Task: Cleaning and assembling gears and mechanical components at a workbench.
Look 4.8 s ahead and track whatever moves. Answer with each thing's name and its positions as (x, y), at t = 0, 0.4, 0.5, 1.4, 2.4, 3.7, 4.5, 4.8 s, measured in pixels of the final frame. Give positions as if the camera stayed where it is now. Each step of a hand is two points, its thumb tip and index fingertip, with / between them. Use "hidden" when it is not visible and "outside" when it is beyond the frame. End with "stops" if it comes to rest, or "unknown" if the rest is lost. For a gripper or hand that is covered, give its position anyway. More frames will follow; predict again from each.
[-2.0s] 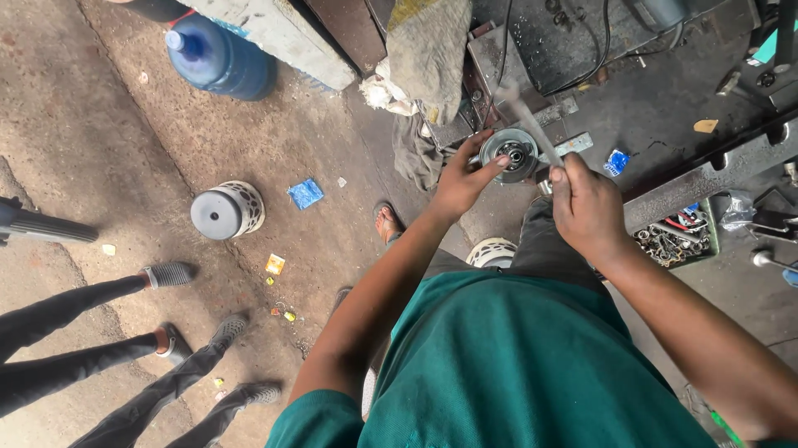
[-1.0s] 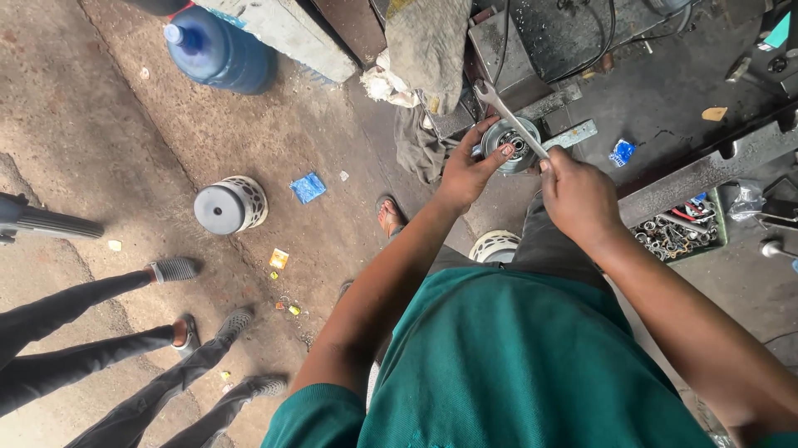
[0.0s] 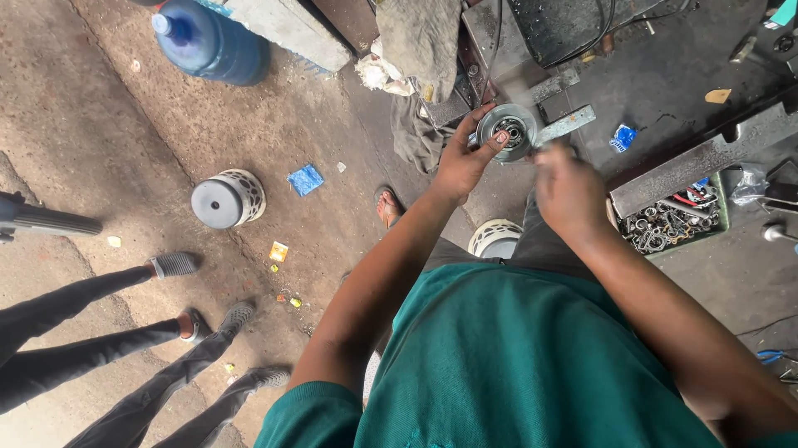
steel combination wrench: (526, 112) (529, 105) (529, 106) (500, 132) (498, 127) outside stops
yellow and grey rag: (418, 40) (418, 40) (418, 40) (418, 40) (418, 40) outside outside (400, 67)
left hand: (506, 139)/(496, 107) (505, 138)/(495, 109) (505, 138)/(496, 109) (432, 141)/(443, 137) (453, 124)/(457, 111) (408, 27)/(422, 10) (366, 90)/(368, 78) (393, 100)/(408, 92)
right hand: (543, 160)/(546, 157) (541, 156)/(546, 155) (542, 156)/(546, 155) (530, 169)/(541, 168) (529, 162)/(539, 161) outside outside outside

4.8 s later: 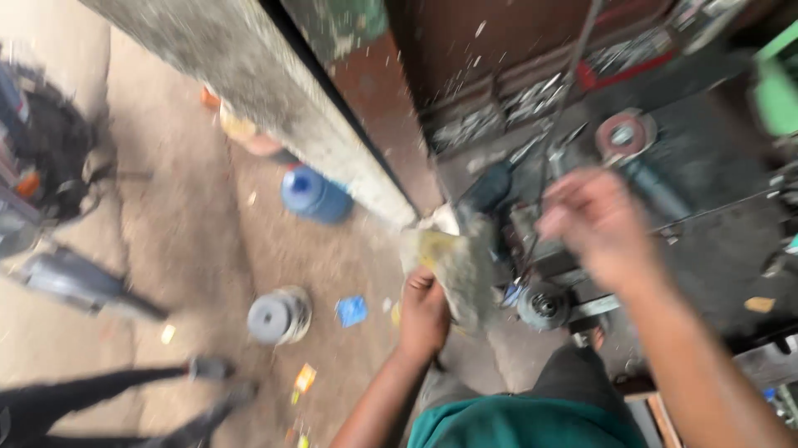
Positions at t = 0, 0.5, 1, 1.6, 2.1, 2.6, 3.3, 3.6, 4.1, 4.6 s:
yellow and grey rag: (454, 268) (440, 373) (447, 395) (469, 404) (467, 418) (476, 404) (477, 399) (465, 396) (444, 384) (413, 355)
small dark metal washer: hidden hidden hidden hidden hidden hidden (498, 355) (507, 346) (563, 317) (557, 318)
left hand: (449, 274)/(459, 271) (445, 330)/(448, 317) (453, 352)/(461, 340) (470, 361)/(478, 346) (481, 375)/(489, 356) (473, 361)/(487, 354) (477, 358)/(484, 351) (463, 358)/(471, 352) (431, 333)/(444, 322) (418, 333)/(414, 310)
right hand: (554, 215)/(565, 189) (473, 318)/(464, 288) (475, 334)/(490, 332) (494, 343)/(497, 331) (484, 364)/(495, 354) (511, 366)/(504, 343) (506, 374)/(500, 349) (510, 359)/(508, 353) (558, 325)/(562, 320) (562, 318)/(564, 324)

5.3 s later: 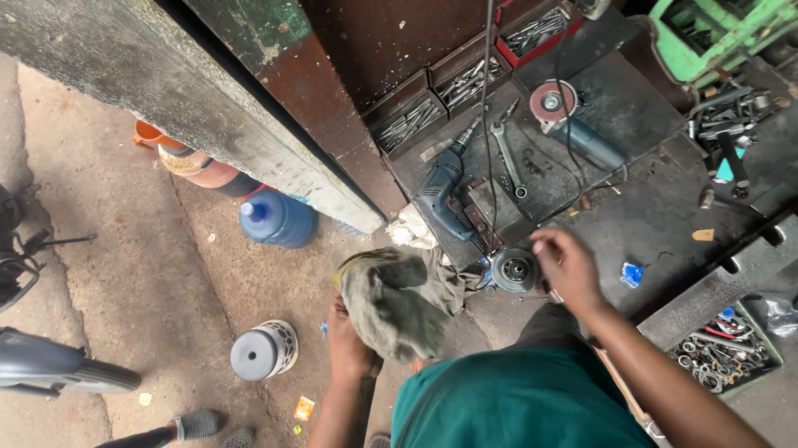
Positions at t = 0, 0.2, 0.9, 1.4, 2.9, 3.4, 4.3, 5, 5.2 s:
yellow and grey rag: (391, 302) (395, 291) (452, 180) (461, 199) (460, 407) (487, 432) (562, 412) (570, 419) (563, 421)
steel sleeve nut: hidden hidden (500, 143) (492, 215) hidden hidden hidden (525, 323) (525, 322)
left hand: (371, 294)/(370, 278) (366, 295)/(377, 275) (447, 238)/(449, 229) (470, 245)/(472, 229) (462, 314)/(463, 299) (465, 326)/(465, 302) (521, 316)/(532, 316) (518, 330)/(523, 311) (506, 316)/(511, 299)
right hand: (534, 244)/(531, 236) (541, 184)/(541, 181) (503, 150)/(499, 138) (507, 202)/(508, 190) (482, 338)/(488, 308) (476, 337)/(481, 302) (539, 298)/(522, 285) (570, 278)/(541, 270) (581, 301)/(583, 263)

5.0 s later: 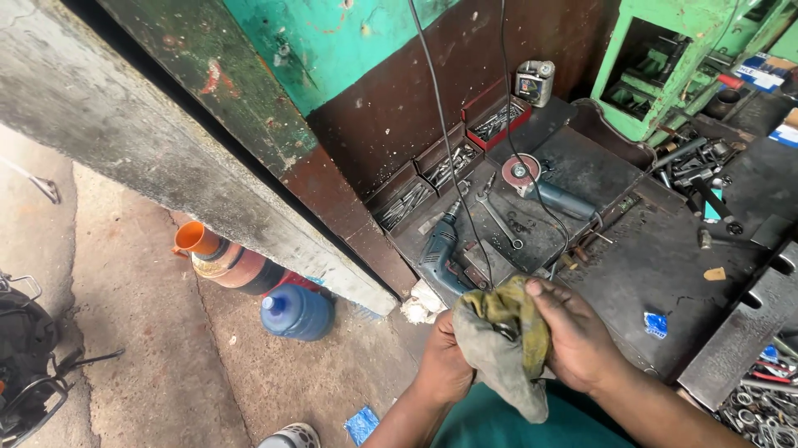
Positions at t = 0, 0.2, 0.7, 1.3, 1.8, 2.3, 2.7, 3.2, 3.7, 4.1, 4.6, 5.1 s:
yellow and grey rag: (504, 339) (494, 329) (476, 336) (438, 312) (466, 323) (443, 297) (431, 220) stops
steel sleeve nut: (505, 332) (503, 329) (497, 320) (504, 306) (538, 301) (568, 297) (549, 307) (527, 287) (539, 299) (542, 300) stops
left hand: (499, 337)/(500, 321) (486, 327)/(488, 311) (482, 334)/(485, 330) (451, 318)/(441, 297) (466, 325)/(463, 309) (420, 250)/(417, 232) (420, 139)/(416, 133) (453, 254)/(458, 255) (534, 301)/(534, 297) (536, 296)/(541, 298) stops
right hand: (532, 289)/(510, 288) (533, 295)/(526, 265) (497, 328)/(494, 296) (520, 292)/(510, 334) (494, 317)/(490, 341) (560, 312)/(551, 290) (547, 313)/(549, 294) (520, 294)/(524, 280) (530, 296)/(544, 282) (531, 295)/(546, 291) (530, 295)/(548, 290) (542, 315)/(556, 291)

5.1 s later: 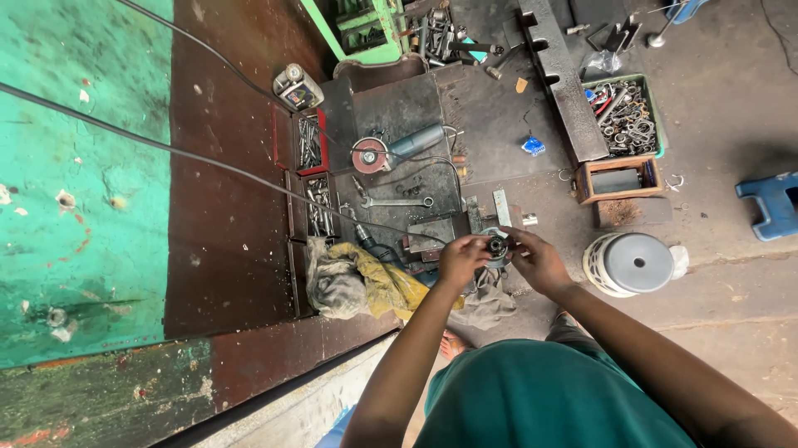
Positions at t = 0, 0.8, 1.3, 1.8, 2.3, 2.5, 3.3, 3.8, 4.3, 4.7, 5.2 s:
steel combination wrench: (398, 202) (398, 202) (398, 202) (398, 202) (398, 202) (398, 202) (427, 251) (452, 292) (531, 243) (533, 257) (439, 227)
left hand: (485, 244)/(487, 240) (501, 252)/(492, 234) (439, 261)/(443, 257) (421, 269)/(426, 266) (408, 274)/(412, 271) (396, 252)/(400, 250) (402, 209)/(403, 204) (449, 287)/(453, 278) (484, 247)/(483, 250) (493, 242)/(485, 248) (375, 227)/(365, 220)
right hand: (510, 256)/(498, 231) (521, 246)/(513, 235) (491, 251)/(484, 238) (482, 249)/(494, 244) (483, 254)/(488, 244) (478, 250)/(495, 252) (510, 243)/(522, 244) (496, 302)/(491, 290) (549, 247)/(560, 243) (555, 271)/(562, 269) (448, 241)/(452, 240)

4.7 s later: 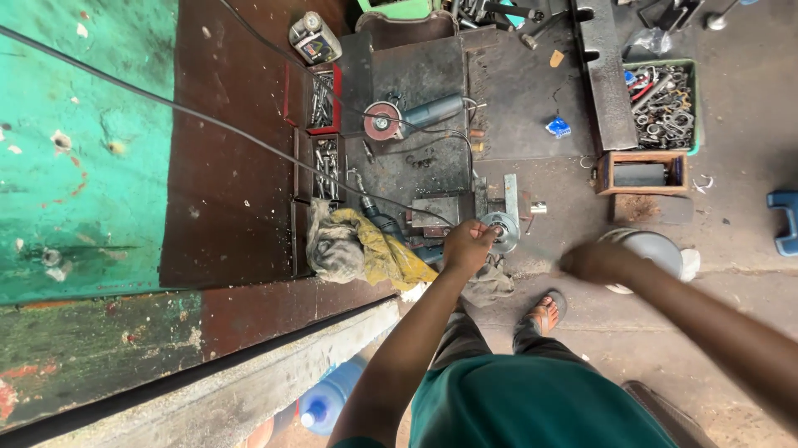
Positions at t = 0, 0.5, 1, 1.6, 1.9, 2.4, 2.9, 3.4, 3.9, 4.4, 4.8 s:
steel combination wrench: (536, 250) (447, 208) (507, 268) (498, 263) (438, 198) (457, 278) (454, 189) (451, 173) (473, 157) (493, 167) (498, 169)
steel sleeve nut: (491, 237) (487, 235) (484, 234) (466, 232) (468, 233) (471, 234) (472, 233) hidden hidden hidden hidden
left hand: (498, 230)/(488, 234) (379, 200)/(371, 190) (393, 210)/(394, 202) (358, 208)/(373, 200) (369, 212)/(391, 205) (369, 212)/(391, 205) (401, 208)/(415, 198) (480, 208)/(443, 184) (491, 189)/(467, 182) (502, 196)/(483, 187) (506, 196)/(487, 187)
right hand: (555, 269)/(563, 266) (452, 224)/(456, 223) (528, 303)/(525, 303) (482, 272)/(509, 279) (441, 209)/(448, 209) (462, 301)/(473, 308) (499, 182)/(497, 181) (444, 118)/(440, 114) (459, 106)/(469, 122) (488, 105)/(491, 124) (495, 105)/(498, 124)

